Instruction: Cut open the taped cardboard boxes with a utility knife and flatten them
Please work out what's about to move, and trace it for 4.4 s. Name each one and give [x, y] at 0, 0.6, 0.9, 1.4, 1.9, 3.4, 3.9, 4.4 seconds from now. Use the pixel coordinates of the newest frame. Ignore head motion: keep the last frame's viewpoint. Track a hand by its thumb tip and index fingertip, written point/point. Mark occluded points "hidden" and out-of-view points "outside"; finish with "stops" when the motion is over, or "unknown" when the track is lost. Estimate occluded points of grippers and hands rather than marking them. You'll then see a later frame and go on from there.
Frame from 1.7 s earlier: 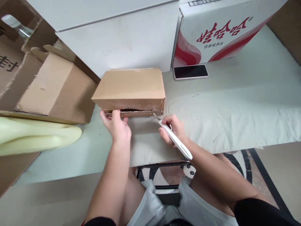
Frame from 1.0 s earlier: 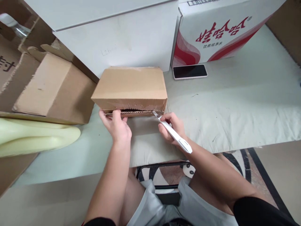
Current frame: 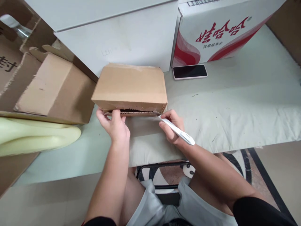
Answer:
white utility knife: [178, 131] [189, 121] [183, 121] [182, 120] hidden [185, 118] [187, 120] [181, 120]
small brown taped cardboard box: [131, 89] [122, 92] [131, 92] [137, 90] [140, 92] [141, 92] [137, 95] [137, 95]
left hand: [120, 109]/[106, 107] [112, 111]/[100, 109] [116, 112]/[106, 109] [119, 114]/[112, 107] [108, 103]/[113, 104] [112, 107]/[116, 104] [128, 106]/[118, 103] [129, 107]/[117, 101]
right hand: [160, 123]/[162, 121] [172, 115]/[175, 114] [170, 106]/[174, 107] [169, 110]/[177, 107] unknown

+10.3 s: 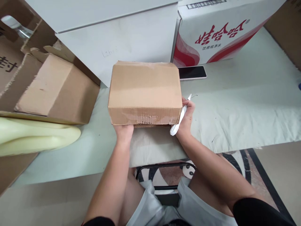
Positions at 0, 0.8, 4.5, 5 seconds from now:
white utility knife: [180, 117] [192, 121] hidden hidden
small brown taped cardboard box: [145, 94] [143, 94] [138, 108] [142, 107]
left hand: [132, 111]/[122, 106] [118, 106]/[118, 98] [107, 98]/[117, 98] [106, 96]/[120, 97]
right hand: [184, 102]/[176, 102] [181, 106]/[185, 105] unknown

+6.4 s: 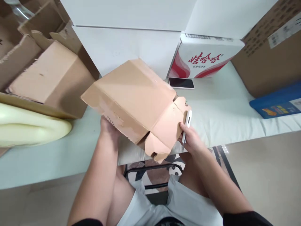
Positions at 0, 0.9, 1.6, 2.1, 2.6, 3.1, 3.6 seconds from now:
white utility knife: [187, 125] [290, 69] [128, 76] [41, 79] [146, 116] [194, 133] [173, 125]
small brown taped cardboard box: [135, 105] [264, 54] [248, 60] stops
small brown taped cardboard box: [52, 80] [52, 80] [52, 80] [72, 88] [125, 106] [140, 128] [126, 125]
left hand: [104, 98]/[117, 101] [126, 104]/[133, 103] [107, 109]/[111, 114] [94, 112]/[92, 123] outside [111, 105]/[107, 98] [104, 103]/[98, 94]
right hand: [179, 122]/[182, 128] [276, 68]/[282, 71] [119, 88]/[123, 91] [57, 90]/[59, 92] [128, 114]/[125, 124] [175, 129]/[166, 133] [163, 126]/[163, 118]

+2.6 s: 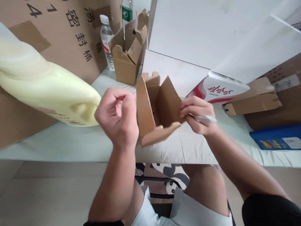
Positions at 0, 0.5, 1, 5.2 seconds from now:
white utility knife: [203, 119] [228, 140] [204, 132] [221, 125]
small brown taped cardboard box: [159, 110] [163, 132] [150, 127] [184, 147]
left hand: [132, 97]/[138, 103] [165, 106]/[165, 101] [159, 104]/[157, 96] [180, 117]/[174, 115]
right hand: [185, 115]/[180, 122] [211, 134]/[205, 136] [196, 131]/[197, 125] [204, 115]/[199, 116]

